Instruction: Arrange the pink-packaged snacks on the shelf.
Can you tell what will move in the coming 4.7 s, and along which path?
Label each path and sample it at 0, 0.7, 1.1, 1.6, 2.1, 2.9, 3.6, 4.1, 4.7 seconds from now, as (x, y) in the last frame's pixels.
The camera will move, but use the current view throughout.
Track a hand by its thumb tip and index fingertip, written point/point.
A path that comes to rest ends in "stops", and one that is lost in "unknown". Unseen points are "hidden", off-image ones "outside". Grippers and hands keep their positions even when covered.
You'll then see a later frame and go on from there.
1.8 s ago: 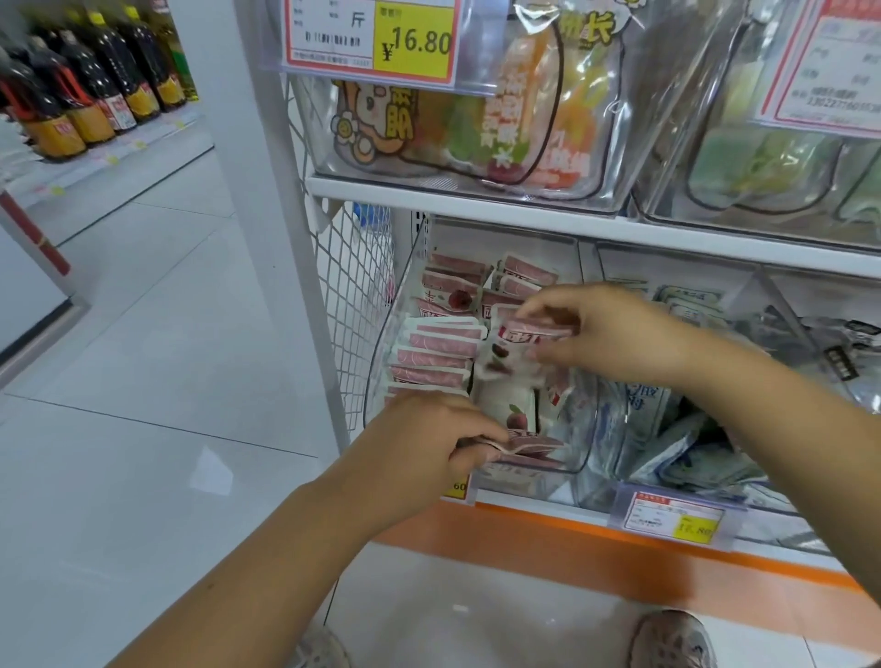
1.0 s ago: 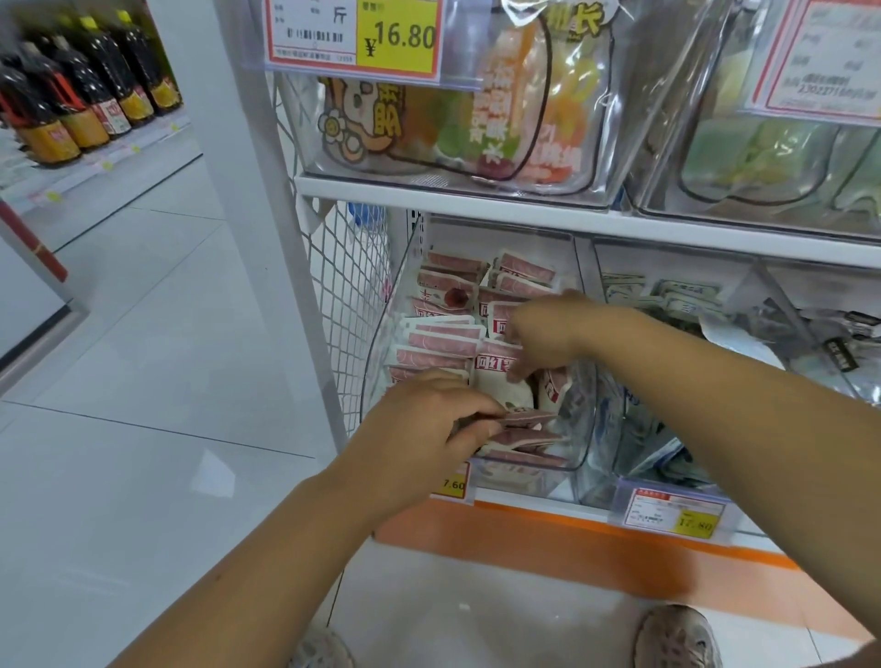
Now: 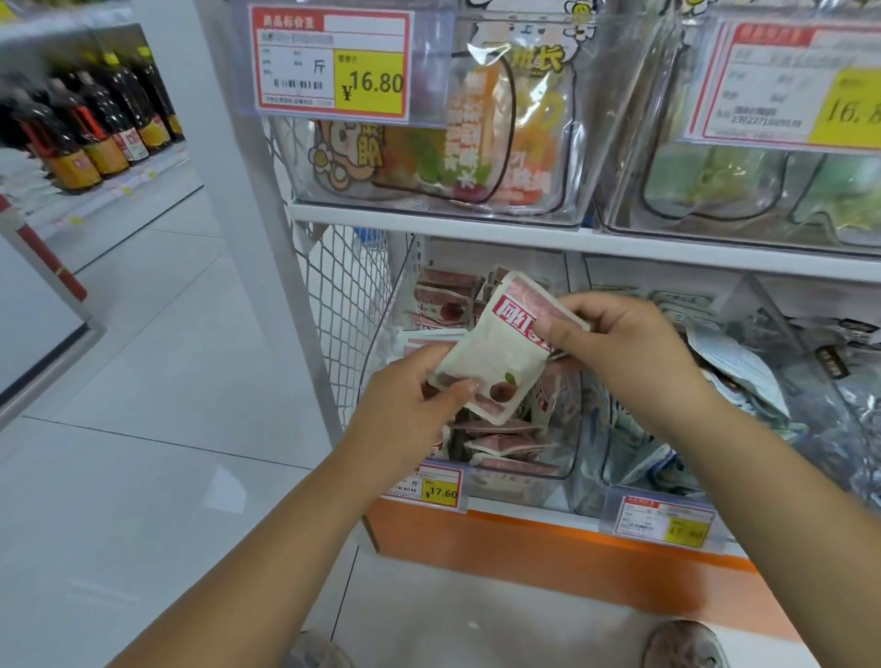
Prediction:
pink and white snack packet: (502, 347) (492, 360) (491, 353) (493, 403) hidden hidden hidden hidden hidden
pink and white snack packet: (498, 334) (498, 334) (498, 334) (498, 334) (498, 334) (491, 355) (485, 373) (497, 369) (506, 392)
pink and white snack packet: hidden hidden hidden hidden hidden (505, 396) (516, 414) (519, 423) (523, 413)
pink and white snack packet: (546, 395) (546, 395) (546, 395) (546, 395) (546, 395) (546, 395) (546, 395) (545, 383) (543, 369)
left hand: (475, 380)/(484, 346) (479, 400)/(474, 346) (471, 378)/(461, 322) (511, 458)/(484, 346) (518, 460)/(513, 405) (497, 463)/(500, 409) (491, 458)/(504, 415) (496, 429)/(500, 406) (505, 411)/(507, 377)
right hand: (538, 322)/(525, 319) (523, 362)/(508, 326) (520, 344)/(510, 295) (496, 394)/(492, 406) (502, 377)/(486, 389) (482, 384)/(490, 372) (496, 354)/(502, 362) (518, 336)/(522, 341) (559, 342)/(520, 365)

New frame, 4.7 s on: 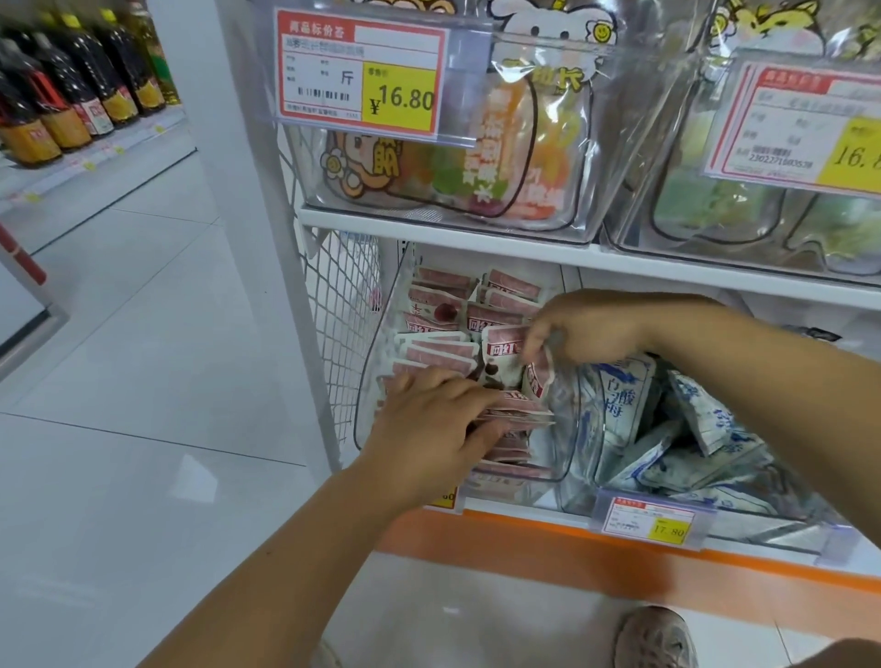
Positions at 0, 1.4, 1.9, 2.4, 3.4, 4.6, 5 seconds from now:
pink and white snack packet: (538, 375) (510, 373) (516, 360) (516, 360) hidden hidden hidden
left hand: (504, 416)/(504, 382) (492, 403)/(491, 355) (500, 406)/(494, 345) (496, 378)/(484, 319) (468, 392)/(461, 347) (469, 372)/(465, 329) (448, 360)/(457, 307)
right hand: (555, 348)/(517, 370) (519, 356)/(505, 358) (522, 324)/(508, 326) (506, 316)/(525, 334) (458, 347)/(465, 344) (493, 404)/(492, 341) (512, 416)/(501, 355)

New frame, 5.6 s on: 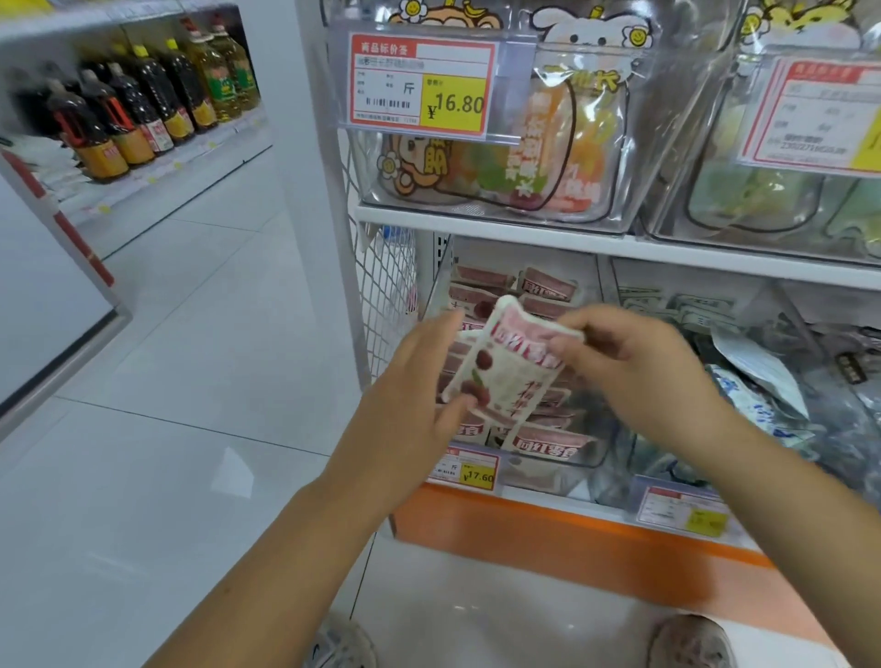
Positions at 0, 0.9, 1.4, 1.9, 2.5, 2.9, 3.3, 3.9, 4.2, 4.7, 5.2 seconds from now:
pink and white snack packet: (509, 364) (586, 399) (548, 447) (547, 437) (544, 453) stops
left hand: (475, 392)/(478, 318) (531, 392)/(523, 376) (516, 399)/(515, 364) (459, 387)/(486, 358) (456, 397)/(496, 336) (483, 395)/(497, 373) (484, 394)/(495, 360) (469, 408)/(485, 387) (509, 378)/(513, 335) (500, 404)/(486, 348) (494, 408)/(477, 371)
right hand: (549, 337)/(539, 343) (634, 372)/(628, 369) (577, 441)/(593, 435) (550, 410)/(555, 394) (563, 362)/(563, 364) (504, 394)/(484, 384) (538, 393)/(512, 389) (564, 402)/(552, 407) (532, 377)/(519, 354) (498, 330)/(500, 334) (479, 333)/(486, 324)

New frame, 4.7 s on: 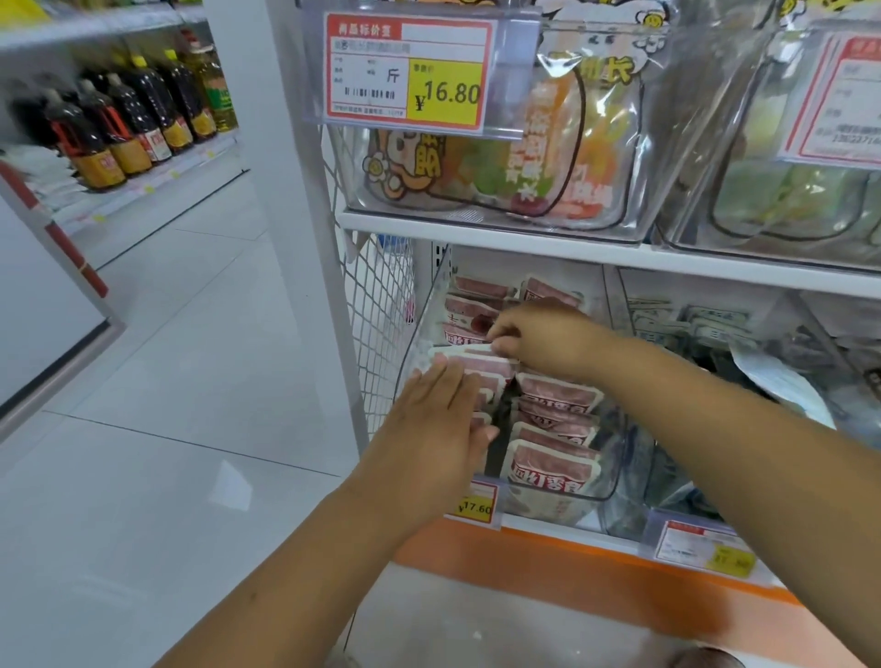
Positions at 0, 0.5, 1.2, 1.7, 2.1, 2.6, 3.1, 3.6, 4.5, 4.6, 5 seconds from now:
left hand: (494, 426)/(479, 363) (488, 429)/(470, 388) (494, 436)/(479, 366) (467, 432)/(472, 378) (485, 385)/(476, 343) (491, 368)/(493, 329) (496, 358)/(495, 318) (492, 336)/(492, 297) (496, 335)/(495, 288) (495, 331)/(494, 289) (491, 328)/(492, 287)
right hand: (492, 344)/(494, 347) (472, 346)/(479, 337) (478, 359)/(480, 354) (475, 330)/(475, 340) (478, 327)/(459, 307) (531, 372)/(520, 322) (528, 367)/(520, 319) (524, 322)/(518, 284) (517, 323)/(503, 291) (518, 320)/(502, 293) (517, 296)/(512, 300)

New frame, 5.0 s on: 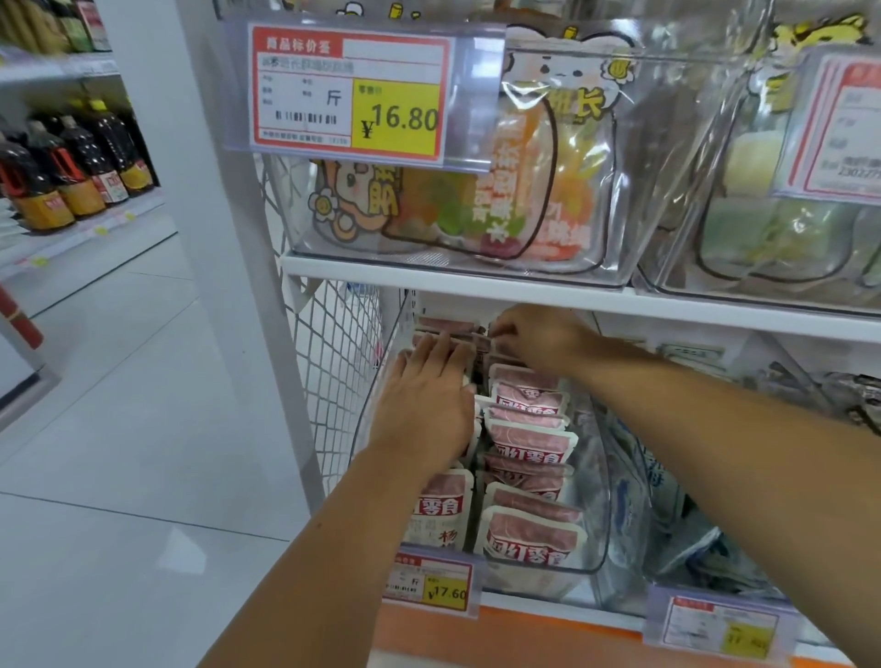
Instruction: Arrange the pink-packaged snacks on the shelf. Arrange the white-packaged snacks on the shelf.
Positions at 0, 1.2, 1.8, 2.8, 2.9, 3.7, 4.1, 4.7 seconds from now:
white and blue plum packet: (774, 430) (774, 430) (795, 439) (749, 480) (736, 479) (632, 472) (658, 475) (768, 429)
white and blue plum packet: hidden hidden hidden hidden hidden (735, 487) (790, 481) (781, 514)
left hand: (466, 376)/(467, 331) (496, 426)/(495, 380) (661, 538)/(656, 451) (707, 503)/(704, 471) (703, 508)/(701, 476) (643, 475)/(638, 446) (676, 464)/(656, 434) (791, 531)/(757, 440)
right hand: (493, 339)/(488, 344) (535, 457)/(520, 387) (797, 466)/(774, 426) (802, 507)/(804, 457) (792, 483)/(823, 412) (736, 468)/(755, 493) (822, 451)/(796, 435) (775, 528)/(745, 448)

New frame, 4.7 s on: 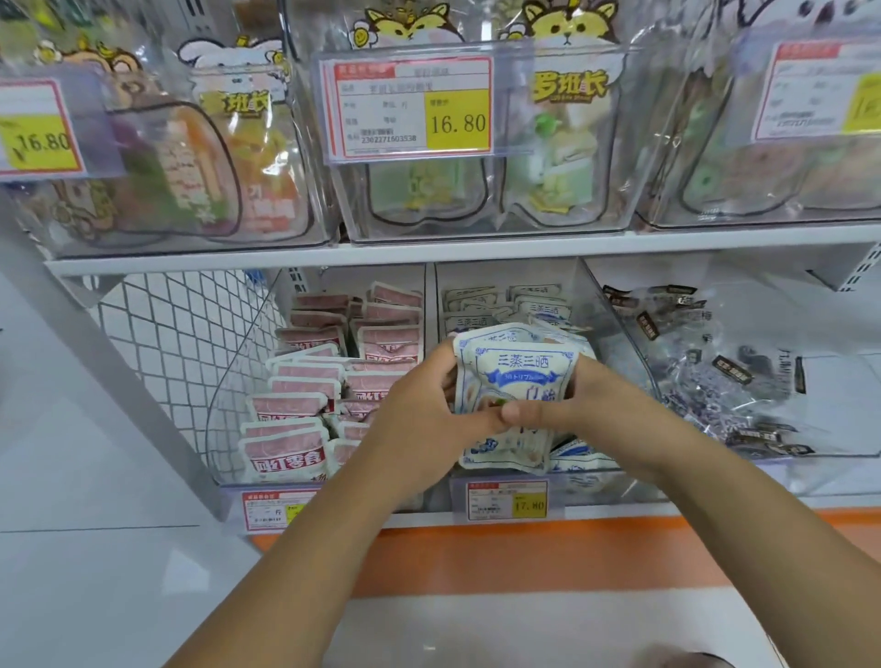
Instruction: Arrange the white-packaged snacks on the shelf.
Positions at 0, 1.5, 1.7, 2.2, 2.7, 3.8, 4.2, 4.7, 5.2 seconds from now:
white and blue plum packet: (493, 337) (375, 316) (378, 310) (407, 325) (428, 280) (560, 347) (551, 337) (560, 388) hidden
white and blue plum packet: (512, 401) (412, 379) (414, 379) (435, 383) (397, 328) (525, 384) (519, 368) (537, 414) (543, 458)
white and blue plum packet: hidden (513, 359) (532, 377) (510, 406) (472, 365) (583, 423) (576, 409) (602, 447) (593, 473)
left hand: (519, 412)/(499, 348) (405, 386)/(389, 328) (415, 377)/(395, 328) (448, 385)/(431, 335) (467, 344)/(430, 297) (584, 403)/(552, 352) (580, 376)/(538, 341) (556, 433)/(553, 395) (541, 445)/(566, 426)
right hand: (498, 411)/(492, 356) (528, 349)/(512, 349) (556, 360)/(545, 344) (535, 369)/(520, 350) (535, 351)/(527, 340) (589, 364)/(584, 371) (595, 316)/(579, 334) (603, 431)/(596, 398) (594, 452)/(590, 448)

